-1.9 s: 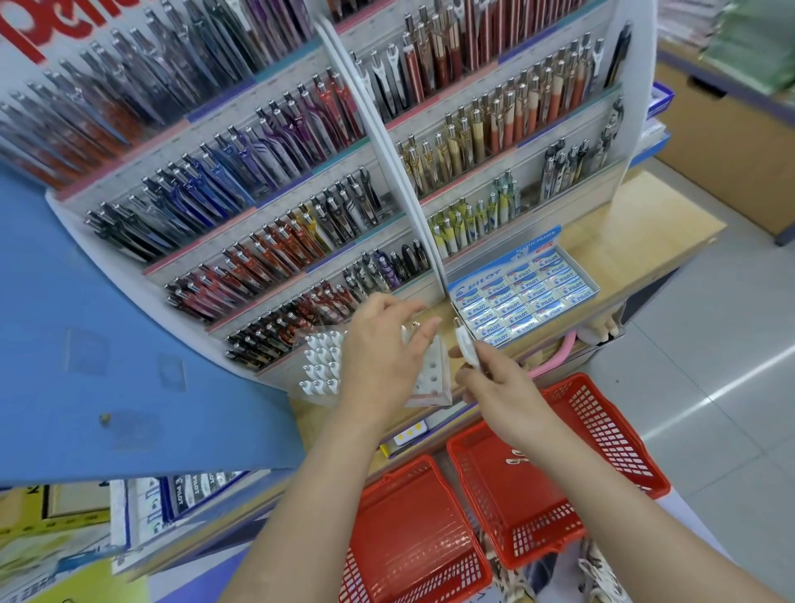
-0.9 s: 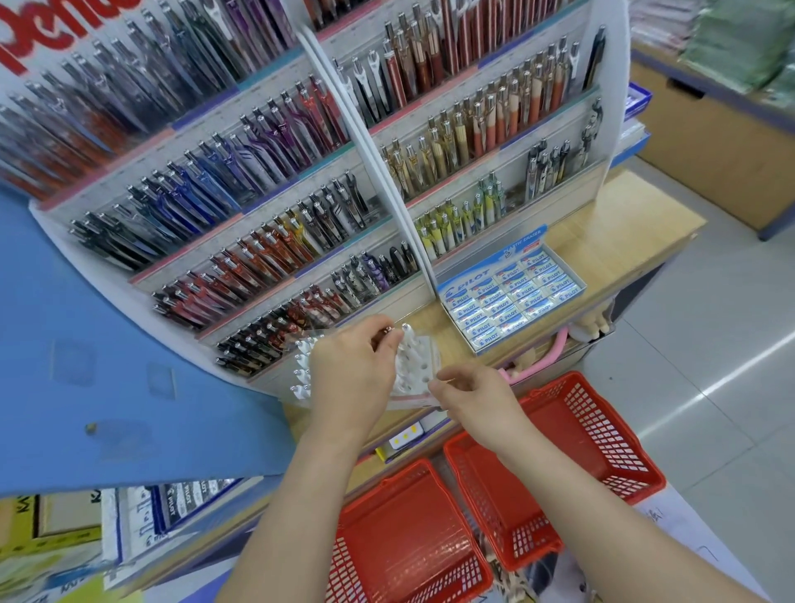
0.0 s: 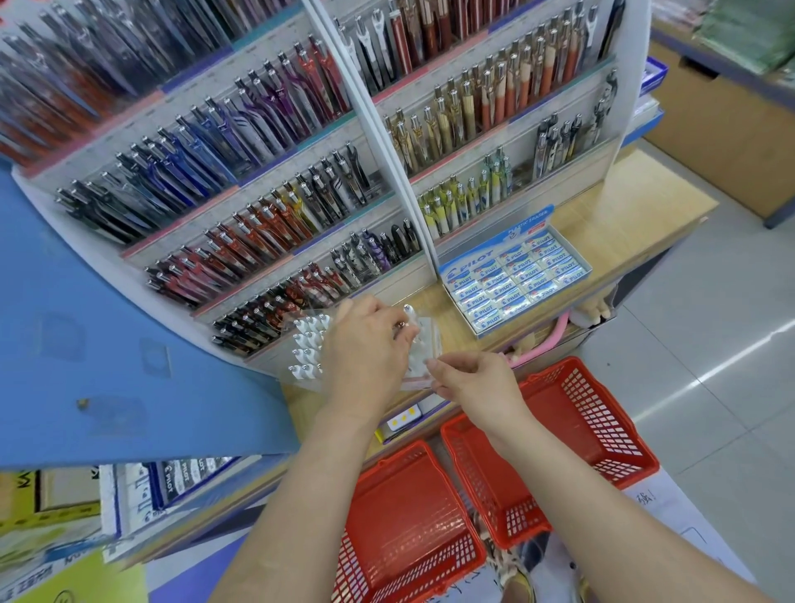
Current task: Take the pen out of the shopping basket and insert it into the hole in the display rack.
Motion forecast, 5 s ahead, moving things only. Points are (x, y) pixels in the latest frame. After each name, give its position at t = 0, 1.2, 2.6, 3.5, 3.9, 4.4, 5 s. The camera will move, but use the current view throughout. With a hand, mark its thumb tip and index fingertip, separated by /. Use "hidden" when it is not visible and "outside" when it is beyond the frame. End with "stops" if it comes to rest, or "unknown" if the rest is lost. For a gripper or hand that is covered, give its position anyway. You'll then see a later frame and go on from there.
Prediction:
white click pen: (517, 444) (517, 444) (571, 431) (452, 406) (387, 363) (392, 337) (399, 334)
white click pen: (522, 437) (522, 437) (625, 418) (565, 335) (477, 330) (460, 340) (449, 334)
left hand: (416, 320)/(407, 316) (510, 461)/(513, 452) (552, 445)/(563, 440) (396, 408)/(397, 401) (334, 338)/(337, 335) (393, 324)/(394, 323) (411, 330)/(408, 329)
right hand: (428, 359)/(433, 365) (574, 445)/(564, 428) (595, 423)/(586, 435) (512, 379)/(502, 384) (464, 351)/(460, 357) (445, 368)/(446, 358) (426, 358)/(434, 357)

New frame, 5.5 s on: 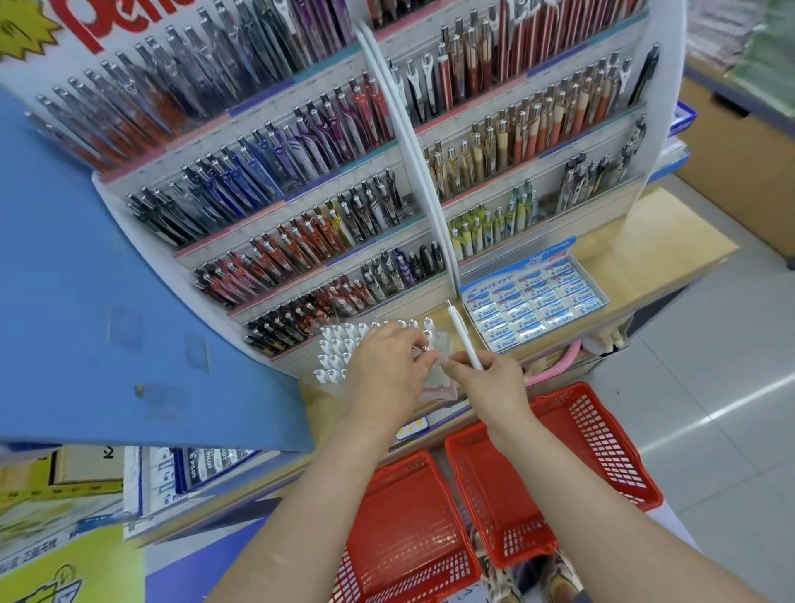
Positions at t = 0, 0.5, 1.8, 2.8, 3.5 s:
white click pen: (465, 338) (460, 365) (415, 352) hidden hidden
left hand: (437, 344)/(426, 340) (431, 333)/(435, 324) (420, 351)/(417, 361) (393, 347)/(384, 332) (319, 372)/(309, 353)
right hand: (444, 360)/(450, 362) (462, 348)/(445, 381) (450, 371)/(451, 368) (441, 362)/(444, 360) (447, 336)/(434, 341)

